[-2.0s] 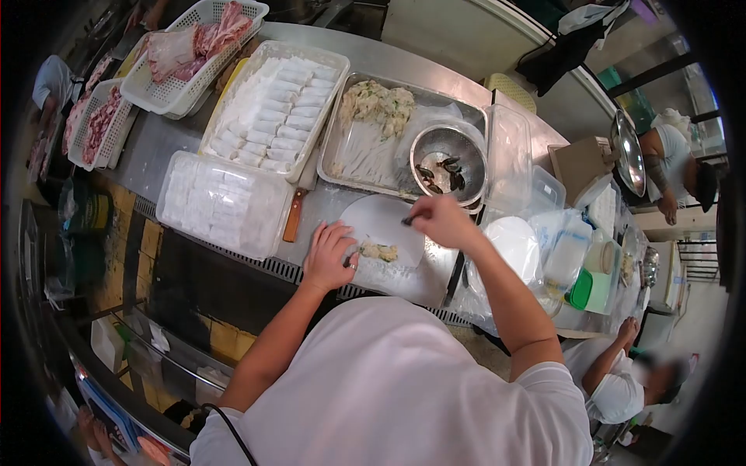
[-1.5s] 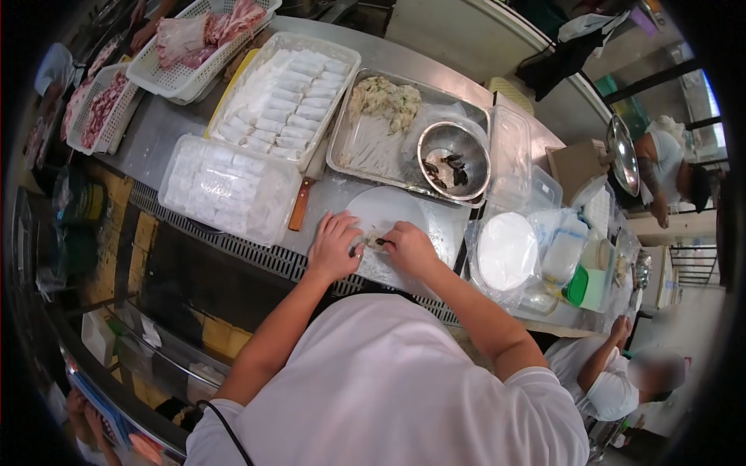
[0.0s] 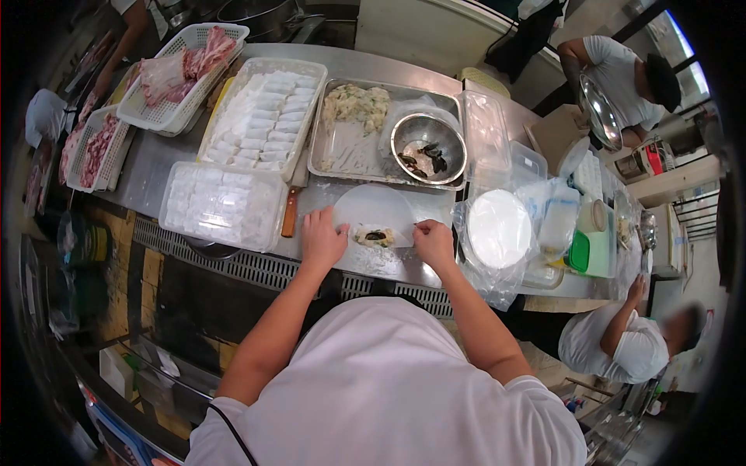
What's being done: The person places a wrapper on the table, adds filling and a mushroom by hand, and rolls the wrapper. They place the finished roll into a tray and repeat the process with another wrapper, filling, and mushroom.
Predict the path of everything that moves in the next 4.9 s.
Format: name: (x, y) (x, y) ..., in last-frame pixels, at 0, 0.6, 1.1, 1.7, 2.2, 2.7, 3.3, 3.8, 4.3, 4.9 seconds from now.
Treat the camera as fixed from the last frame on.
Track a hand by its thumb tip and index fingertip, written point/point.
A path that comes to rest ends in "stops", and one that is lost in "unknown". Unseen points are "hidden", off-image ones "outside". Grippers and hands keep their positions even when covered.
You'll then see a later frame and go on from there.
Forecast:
round white wrapper: (373, 217) (373, 215) (372, 215) (375, 216) (377, 220) (374, 234) (373, 263) (374, 256) (373, 252) (379, 240)
left hand: (342, 228)/(331, 211) (343, 224)/(329, 208) (340, 220)/(332, 218) (353, 240)/(347, 240) (369, 255)/(374, 242) (362, 277)/(373, 240) (357, 278)/(372, 258) (373, 259)/(373, 256) (367, 259)/(373, 248) (375, 248)/(381, 233)
right hand: (416, 231)/(415, 228) (399, 243)/(398, 236) (405, 229)/(408, 233) (394, 242)/(397, 242) (384, 247)/(382, 241) (389, 262)/(385, 245) (383, 285)/(379, 258) (384, 265)/(383, 252) (383, 265)/(381, 251) (386, 248)/(385, 235)

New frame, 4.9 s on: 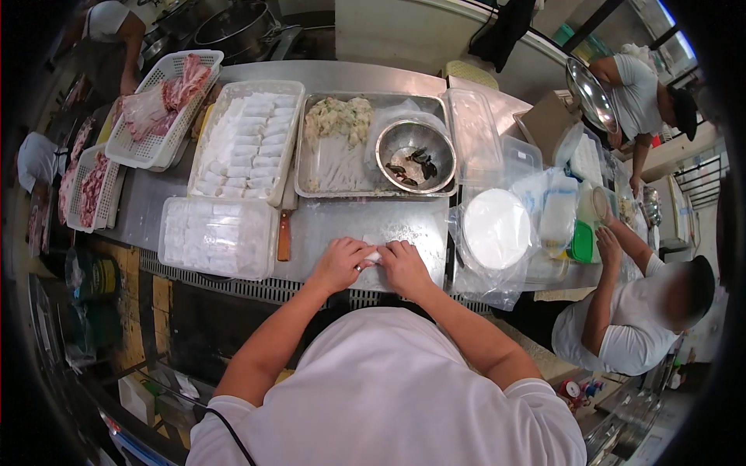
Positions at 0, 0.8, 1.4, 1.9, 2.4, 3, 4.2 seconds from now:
round white wrapper: (373, 256) (373, 254) (377, 257) (378, 255) (370, 247) (365, 234) hidden
left hand: (370, 264)/(375, 249) (370, 266)/(372, 251) (370, 267)/(373, 252) (369, 265)/(373, 251) (368, 253)/(371, 240) (344, 250)/(337, 231) (344, 256)/(335, 236)
right hand: (382, 262)/(380, 249) (310, 215)/(311, 198) (395, 236)/(368, 212) (410, 252)/(389, 230) (382, 255)/(379, 239) (371, 246)/(369, 220) (301, 177)/(300, 171)

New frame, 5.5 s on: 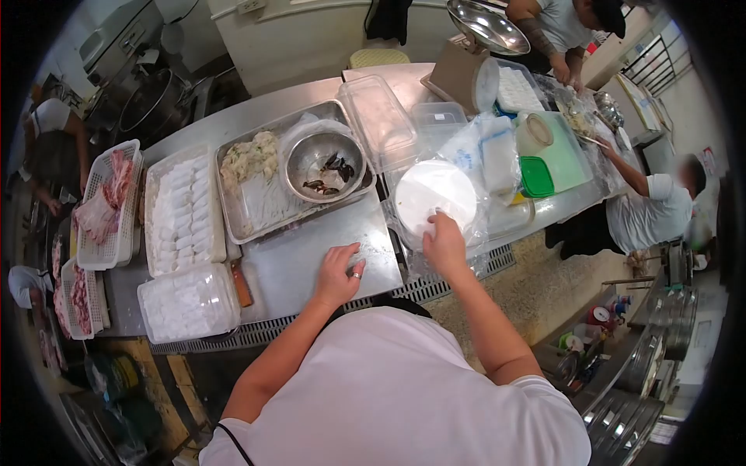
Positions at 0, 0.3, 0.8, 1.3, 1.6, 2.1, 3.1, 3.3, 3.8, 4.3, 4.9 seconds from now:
round white wrapper: (435, 198) (432, 197) (335, 246) (308, 260) (311, 257) (307, 259) (315, 257) stops
round white wrapper: hidden (433, 198) (346, 242) (331, 249) (354, 246) (352, 242) (434, 197) (422, 206) (407, 209) (401, 201) (435, 190)
left hand: (361, 264)/(358, 246) (360, 264)/(357, 245) (314, 277)/(323, 265) (293, 297)/(303, 284) (300, 293)/(307, 280) (293, 296)/(298, 282) (303, 294)/(306, 279) stops
right hand: (426, 231)/(431, 216) (423, 237)/(426, 231) (347, 281)/(342, 273) (359, 268)/(351, 263) (390, 269)/(383, 262) (378, 264)/(371, 256) (458, 217)/(457, 212) (410, 251)/(409, 245) (389, 254)/(390, 248) (391, 240)/(396, 216) (425, 194)/(435, 180)

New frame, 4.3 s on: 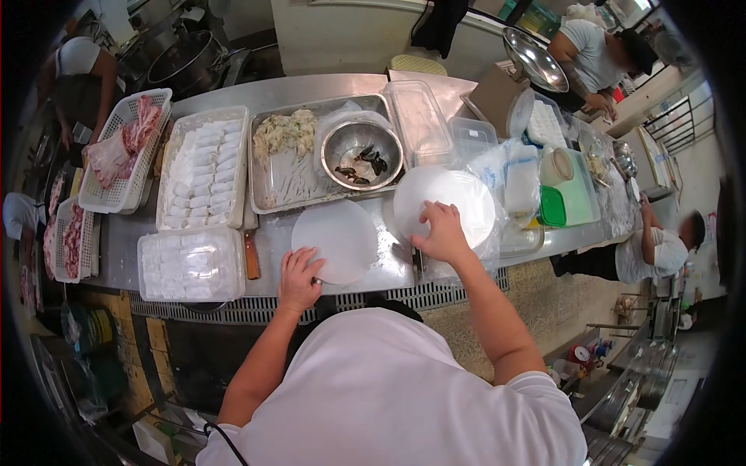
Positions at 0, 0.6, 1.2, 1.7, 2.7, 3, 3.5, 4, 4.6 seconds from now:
round white wrapper: (429, 204) (459, 201) (485, 171) (478, 172) stops
right hand: (414, 238)/(421, 217) (450, 202)/(461, 191) (494, 188)/(499, 169) (480, 194)/(481, 184) (364, 265)/(358, 255) (362, 256)/(366, 253) (372, 260)/(372, 236) (299, 155)/(303, 147) (269, 208)/(269, 208)

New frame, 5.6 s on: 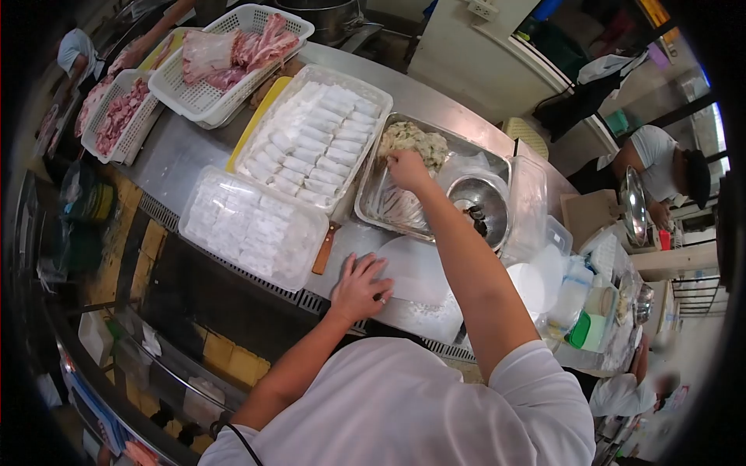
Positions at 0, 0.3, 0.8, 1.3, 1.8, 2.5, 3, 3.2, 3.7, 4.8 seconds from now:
portion of pale filling: (392, 158) (369, 208) (409, 282) (402, 287) (407, 290) (411, 291) (411, 291) (407, 288) stops
right hand: (388, 167)/(387, 168) (369, 207)/(371, 206) (408, 282)/(406, 279) (409, 299)/(403, 294) (420, 295)/(419, 289) (511, 247)/(512, 250) (430, 240)/(429, 238) (421, 287)/(422, 287) (422, 303)/(417, 283) (457, 232)/(461, 230)

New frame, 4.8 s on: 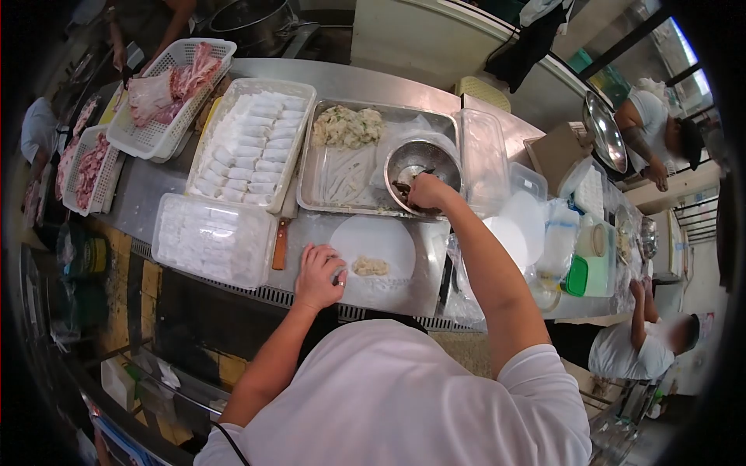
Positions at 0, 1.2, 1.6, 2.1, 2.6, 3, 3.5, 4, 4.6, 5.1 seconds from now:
round white wrapper: (372, 250) (372, 250) (372, 250) (372, 250) (370, 249) (372, 247) (371, 250) (374, 251) (369, 275) (370, 287)
dark mushroom slice: hidden hidden (421, 172) (373, 264) (370, 268) (369, 267) (368, 273) hidden hidden hidden
left hand: (341, 274)/(341, 265) (341, 273)/(341, 265) (342, 275)/(341, 266) (341, 274)/(341, 266) (341, 267)/(336, 256) (342, 256)/(332, 254) (351, 282)/(347, 277) (363, 289)/(366, 270) (356, 316)/(367, 291) (366, 294)/(367, 289)
right hand: (410, 200)/(416, 197) (429, 174)/(429, 171) (427, 177)/(429, 171) (374, 270)/(376, 261) (390, 262)/(391, 254) (399, 262)/(403, 267) (390, 278)/(395, 277) (374, 281)/(373, 274) (382, 314)/(379, 292) (379, 297)/(379, 288)

